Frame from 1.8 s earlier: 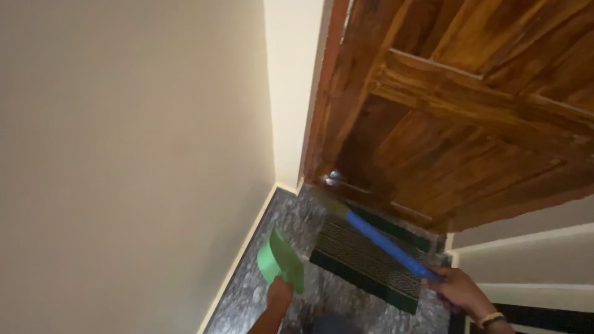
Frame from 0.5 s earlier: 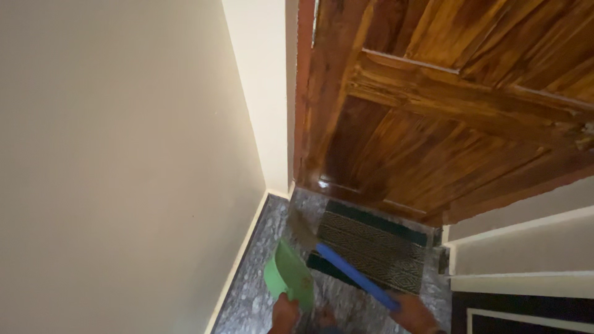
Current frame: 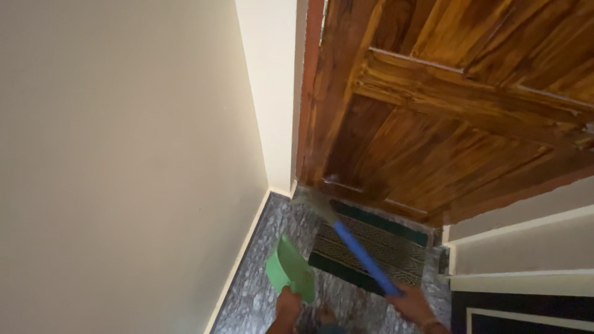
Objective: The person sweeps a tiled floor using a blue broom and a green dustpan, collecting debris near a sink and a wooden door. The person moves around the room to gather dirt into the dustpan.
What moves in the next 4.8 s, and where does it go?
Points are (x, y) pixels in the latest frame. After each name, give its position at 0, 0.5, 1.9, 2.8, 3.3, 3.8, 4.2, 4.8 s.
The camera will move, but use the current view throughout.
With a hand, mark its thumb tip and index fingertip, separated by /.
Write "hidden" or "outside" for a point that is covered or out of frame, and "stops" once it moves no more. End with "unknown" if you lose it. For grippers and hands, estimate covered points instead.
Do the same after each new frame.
blue-handled grass broom: (350, 241) (348, 259) (290, 256) (284, 216) (261, 252) (284, 211) (263, 237) (235, 322)
green plastic dustpan: (290, 269) (285, 274) (247, 278) (241, 283) (238, 285) (240, 291) (238, 306) outside
left hand: (299, 290)/(289, 286) (297, 293)/(288, 293) (265, 295)/(259, 299) (258, 294)/(251, 296) (256, 295)/(248, 298) (257, 301)/(250, 303) (256, 317)/(253, 320) outside
right hand: (387, 296)/(385, 290) (408, 303)/(404, 293) (330, 285)/(325, 274) (301, 228)/(306, 227) (289, 243)/(292, 246) (317, 196)/(320, 200) (281, 247)/(281, 242) (267, 322)/(269, 323)

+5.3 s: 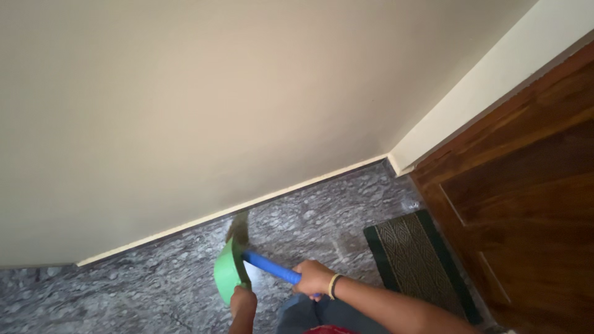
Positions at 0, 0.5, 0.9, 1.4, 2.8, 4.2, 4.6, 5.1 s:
blue-handled grass broom: (262, 263) (340, 247) (409, 221) (433, 254) outside outside outside outside
green plastic dustpan: (231, 272) (252, 254) (306, 233) (339, 228) (544, 318) outside outside outside
left hand: (247, 289)/(241, 289) (265, 268)/(261, 269) (310, 256)/(303, 252) (337, 254)/(331, 249) (523, 308)/(523, 305) outside outside outside
right hand: (294, 291)/(293, 283) (394, 275)/(395, 280) (432, 258)/(436, 267) (443, 291)/(443, 299) outside outside outside outside

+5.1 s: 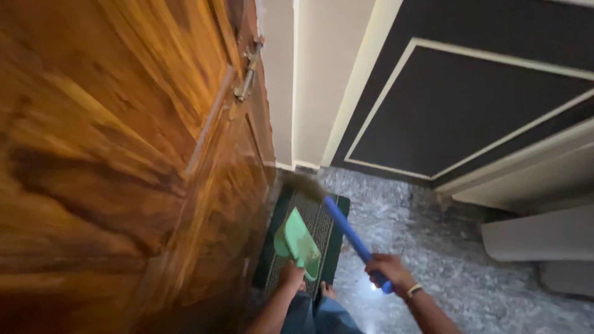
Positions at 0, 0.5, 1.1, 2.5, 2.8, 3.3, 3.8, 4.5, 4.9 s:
blue-handled grass broom: (341, 221) (339, 223) (351, 234) (379, 253) (410, 252) (475, 257) (485, 264) (506, 267) (505, 307)
green plastic dustpan: (297, 243) (298, 251) (309, 254) (348, 262) (362, 268) (380, 276) (377, 275) (379, 267) (386, 272)
left hand: (304, 265)/(300, 265) (305, 271)/(302, 268) (317, 272)/(316, 270) (355, 284)/(351, 284) (368, 291)/(362, 289) (386, 301)/(381, 299) (384, 299)/(378, 297) (381, 291)/(377, 290) (388, 295)/(383, 295)
right hand: (368, 267)/(368, 268) (369, 276)/(366, 270) (388, 289)/(383, 275) (412, 311)/(407, 294) (433, 301)/(430, 297) (463, 295)/(464, 299) (483, 305)/(488, 308) (496, 290)/(504, 296) outside

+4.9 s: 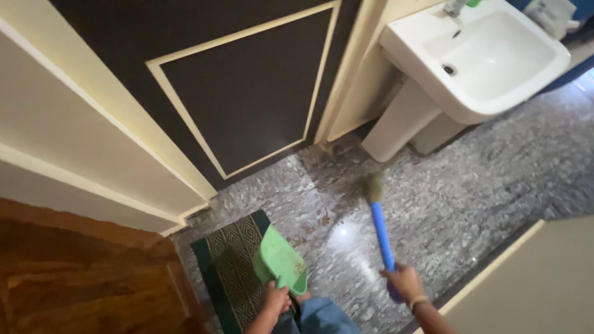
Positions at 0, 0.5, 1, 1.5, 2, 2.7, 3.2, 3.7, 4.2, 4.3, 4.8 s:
blue-handled grass broom: (381, 229) (354, 263) (403, 236) (371, 219) (379, 215) (389, 247) (375, 186) (398, 153) (423, 153) (407, 165) (447, 164)
green plastic dustpan: (280, 261) (303, 245) (302, 234) (324, 190) (311, 191) (316, 191) (340, 174) (365, 160) (381, 154) (385, 152) (394, 146)
left hand: (289, 282)/(287, 283) (308, 268)/(303, 266) (307, 256)/(300, 249) (313, 214)/(312, 204) (297, 208)/(298, 204) (303, 209)/(306, 199) (327, 190)/(328, 181) (351, 173)/(352, 166) (366, 162)/(368, 159) (372, 159)/(376, 153) (379, 149)/(384, 145)
right hand: (380, 269)/(386, 270) (403, 319)/(399, 303) (419, 283)/(421, 278) (393, 276)/(396, 266) (374, 280)/(387, 274) (394, 302)/(397, 301) (369, 230)/(378, 229) (393, 190)/(397, 189) (400, 185)/(407, 187) (397, 197)/(406, 194) (429, 192)/(435, 194)

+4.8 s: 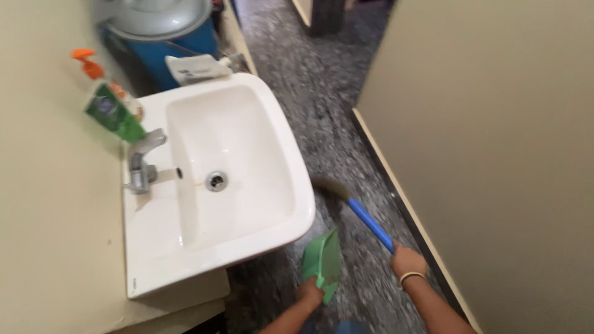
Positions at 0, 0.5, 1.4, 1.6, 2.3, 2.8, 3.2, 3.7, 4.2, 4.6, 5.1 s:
blue-handled grass broom: (361, 212) (382, 274) (397, 253) (417, 283) (366, 200) (390, 216) (378, 201) (400, 175) (377, 165) (399, 157) (385, 122)
green plastic dustpan: (322, 263) (323, 245) (326, 236) (336, 234) (325, 222) (324, 226) (335, 213) (346, 199) (343, 190) (349, 181) (351, 147)
left hand: (325, 289)/(316, 273) (324, 268)/(318, 256) (329, 254)/(322, 243) (335, 253)/(330, 243) (327, 242)/(321, 233) (325, 242)/(323, 240) (342, 228)/(333, 230) (358, 217)/(343, 210) (353, 206)/(342, 205) (361, 195)/(348, 193) (368, 158)/(356, 163)
right hand: (398, 256)/(396, 245) (374, 300)/(379, 304) (391, 298)/(393, 295) (403, 289)/(403, 293) (359, 219)/(361, 221) (390, 261)/(395, 253) (370, 230)/(371, 231) (410, 214)/(412, 204) (392, 195)/(389, 189) (400, 184)/(400, 182) (411, 145)/(404, 140)

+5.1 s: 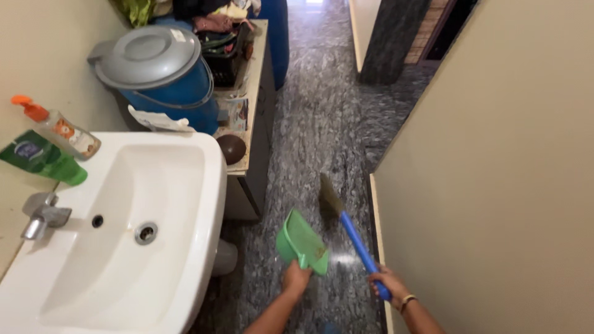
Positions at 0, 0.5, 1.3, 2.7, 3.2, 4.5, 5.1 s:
blue-handled grass broom: (351, 230) (361, 224) (315, 305) (339, 227) (353, 271) (317, 167) (321, 157)
green plastic dustpan: (302, 243) (303, 241) (289, 241) (288, 250) (284, 246) (285, 185) (283, 166)
left hand: (313, 267)/(300, 265) (314, 266)/(302, 263) (303, 266)/(292, 263) (302, 276)/(290, 271) (298, 268)/(288, 267) (295, 204)/(285, 202) (291, 185)/(281, 181)
right hand: (367, 276)/(367, 261) (352, 248)/(355, 247) (350, 333)/(339, 311) (377, 264)/(372, 248) (410, 294)/(402, 284) (350, 203)/(347, 193) (358, 172)/(352, 167)

